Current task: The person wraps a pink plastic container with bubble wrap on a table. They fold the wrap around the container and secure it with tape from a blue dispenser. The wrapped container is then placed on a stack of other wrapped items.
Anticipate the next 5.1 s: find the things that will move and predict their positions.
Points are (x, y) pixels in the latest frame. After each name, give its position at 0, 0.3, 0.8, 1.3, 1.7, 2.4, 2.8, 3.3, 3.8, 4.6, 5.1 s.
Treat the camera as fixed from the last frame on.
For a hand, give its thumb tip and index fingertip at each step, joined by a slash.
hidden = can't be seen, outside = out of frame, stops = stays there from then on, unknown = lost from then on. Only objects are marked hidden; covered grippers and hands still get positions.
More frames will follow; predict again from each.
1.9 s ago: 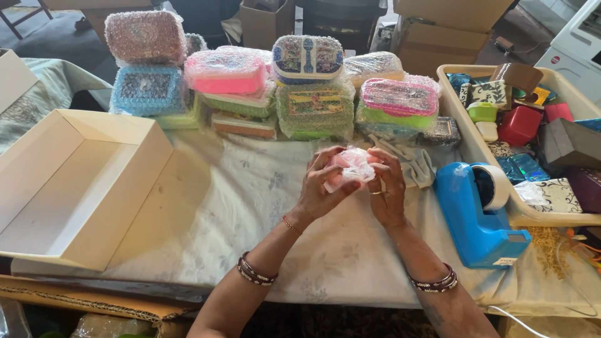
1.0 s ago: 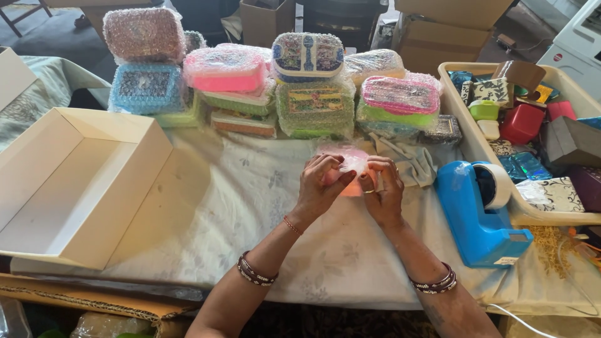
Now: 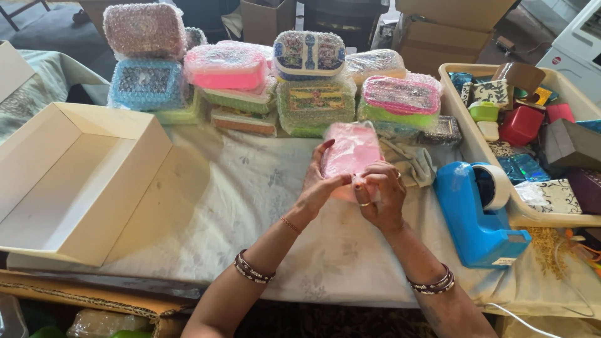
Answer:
pink lunch box in bubble wrap: (351, 158) (348, 137) (358, 144) (361, 139) (352, 136) (354, 149) (367, 163) (370, 166) (369, 165) (368, 164) (373, 169)
strip of clear tape: hidden hidden hidden hidden hidden hidden hidden hidden (509, 205) (513, 243) (507, 269)
left hand: (352, 177)/(335, 140) (352, 179)/(323, 130) (355, 191)/(320, 127) (354, 183)/(331, 129) (354, 181)/(324, 129) (344, 177)/(327, 136) (353, 189)/(348, 148) (355, 188)/(349, 151) (355, 183)/(349, 152) (355, 181)/(349, 152) (355, 179)/(344, 160)
right hand: (357, 180)/(367, 179) (354, 184)/(394, 147) (358, 194)/(400, 145) (359, 188)/(406, 143) (357, 177)/(382, 137) (385, 163)/(412, 136) (452, 196)/(455, 193) (499, 206)/(502, 214) (527, 212)/(524, 212) (524, 250)/(521, 250) (551, 263)/(539, 265)

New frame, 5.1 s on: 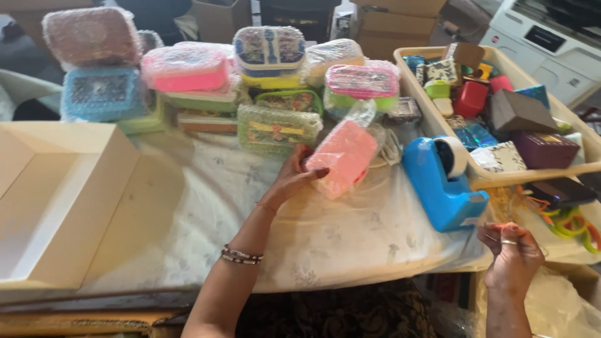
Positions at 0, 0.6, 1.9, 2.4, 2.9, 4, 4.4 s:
pink lunch box in bubble wrap: (343, 158) (341, 160) (339, 158) (344, 153) (329, 130) (307, 126) (341, 143)
strip of clear tape: (472, 235) (327, 168) hidden hidden hidden hidden hidden
left hand: (327, 169)/(315, 152) (324, 172)/(316, 155) (326, 167)/(316, 151) (317, 162)/(313, 142) (313, 159)/(288, 117) (304, 146)/(299, 135) (323, 167)/(324, 151)
right hand: (508, 224)/(498, 228) (330, 176)/(332, 184) (344, 170)/(356, 165) (410, 119)/(407, 129) (352, 150)/(344, 140) (336, 160)/(344, 132) (373, 134)/(366, 128)

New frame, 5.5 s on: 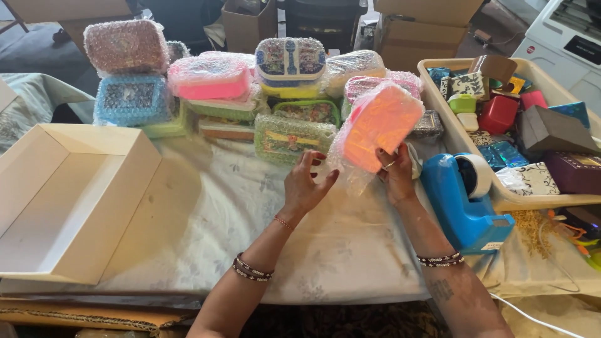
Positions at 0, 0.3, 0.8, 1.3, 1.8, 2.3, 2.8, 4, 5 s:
pink lunch box in bubble wrap: (380, 127) (386, 126) (373, 134) (379, 131) (376, 137) (363, 158) (361, 166) (354, 184) (356, 171)
left hand: (335, 171)/(323, 154) (333, 169)/(328, 168) (353, 184)/(334, 170) (332, 174)/(328, 165) (361, 195)/(354, 175) (358, 189)/(351, 163) (359, 192)/(330, 162) (356, 199)/(342, 174) (362, 181)/(336, 149)
right hand: (381, 150)/(388, 139) (384, 150)/(391, 140) (385, 152)/(380, 142) (387, 151)/(385, 144) (393, 154)/(389, 146) (401, 155)/(391, 148) (397, 162)/(394, 144) (379, 193)/(380, 162) (385, 155)/(383, 139)

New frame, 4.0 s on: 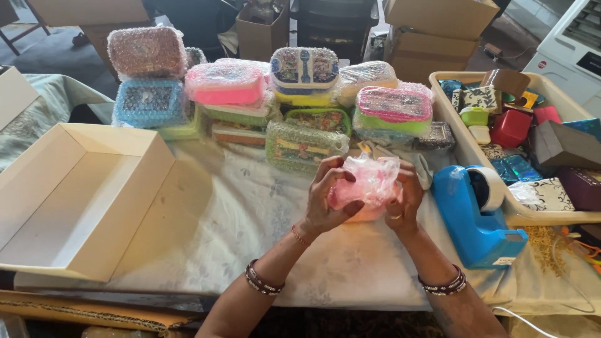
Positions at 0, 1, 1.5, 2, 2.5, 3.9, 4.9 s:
pink lunch box in bubble wrap: (362, 190) (364, 177) (339, 163) (358, 169) (369, 164) (366, 170) (358, 173)
green lunch box in bubble wrap: (305, 147) (305, 147) (305, 147) (294, 148) (307, 150) (221, 61) (219, 60)
left hand: (364, 204)/(351, 179) (370, 187)/(346, 154) (357, 177)/(314, 140) (285, 144)/(251, 129) (292, 151)/(277, 131) (200, 62)/(171, 65) (354, 163)/(345, 143)
right hand: (387, 199)/(389, 169) (394, 163)/(392, 148) (377, 175)/(373, 151) (394, 150)/(390, 134) (397, 147)/(393, 141) (394, 152)/(387, 147) (372, 172)/(383, 149)

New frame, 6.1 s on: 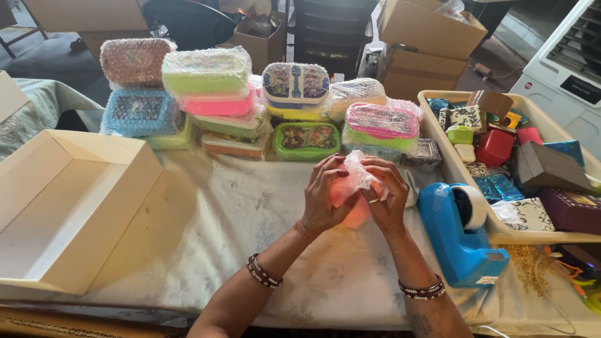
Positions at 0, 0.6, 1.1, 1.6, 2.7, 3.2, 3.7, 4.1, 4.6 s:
left hand: (357, 190)/(343, 172) (335, 177)/(333, 164) (357, 185)/(352, 175) (356, 186)/(360, 176) (352, 181)/(349, 174) (337, 170)/(334, 168) (343, 167)/(335, 171) (352, 174)/(342, 166) (348, 174)/(330, 139)
right hand: (358, 185)/(362, 169) (393, 171)/(390, 169) (388, 177)/(385, 177) (392, 175)/(386, 178) (375, 186)/(372, 170) (355, 178)/(361, 155) (359, 179)/(357, 170) (385, 173)/(379, 153) (368, 171)/(369, 154)

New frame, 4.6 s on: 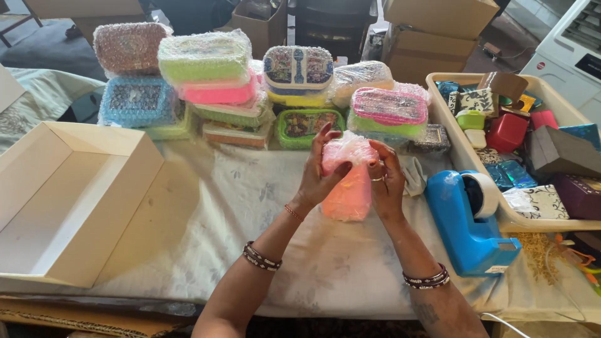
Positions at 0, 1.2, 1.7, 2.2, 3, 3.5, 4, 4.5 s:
pink lunch box in bubble wrap: (347, 179) (349, 178) (348, 178) (331, 167) (353, 147) (347, 141) (312, 119) (372, 102)
left hand: (351, 164)/(333, 129) (357, 172)/(334, 132) (347, 167)/(332, 135) (307, 145)/(308, 138) (314, 143)/(317, 145) (312, 148)/(314, 142) (280, 137)/(281, 131) (336, 102)/(331, 102)
right hand: (372, 162)/(373, 144) (363, 164)/(372, 142) (380, 166)/(376, 140) (354, 169)/(360, 146) (366, 173)/(355, 158) (388, 162)/(394, 145) (339, 190)/(341, 188) (339, 190)/(341, 188)

